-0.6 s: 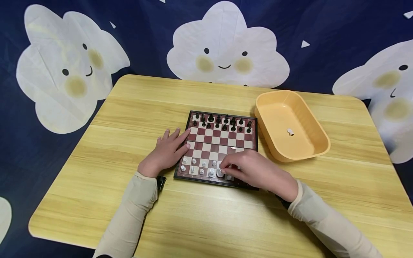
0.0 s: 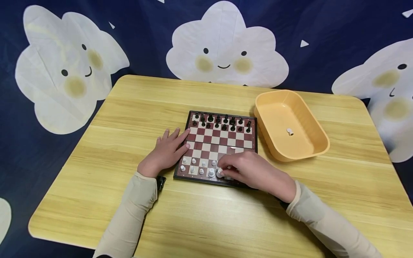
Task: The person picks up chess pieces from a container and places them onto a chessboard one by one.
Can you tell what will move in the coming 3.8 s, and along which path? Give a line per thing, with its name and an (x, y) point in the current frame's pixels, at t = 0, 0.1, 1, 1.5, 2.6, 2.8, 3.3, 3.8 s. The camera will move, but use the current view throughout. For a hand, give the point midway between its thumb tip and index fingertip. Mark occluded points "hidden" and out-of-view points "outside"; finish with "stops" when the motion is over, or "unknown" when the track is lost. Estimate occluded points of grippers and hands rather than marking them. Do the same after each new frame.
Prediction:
white chess knight: (290, 132) (290, 132) (292, 135) hidden (238, 175) stops
right hand: (219, 172) (223, 168) (289, 140) (289, 137) (238, 178) stops

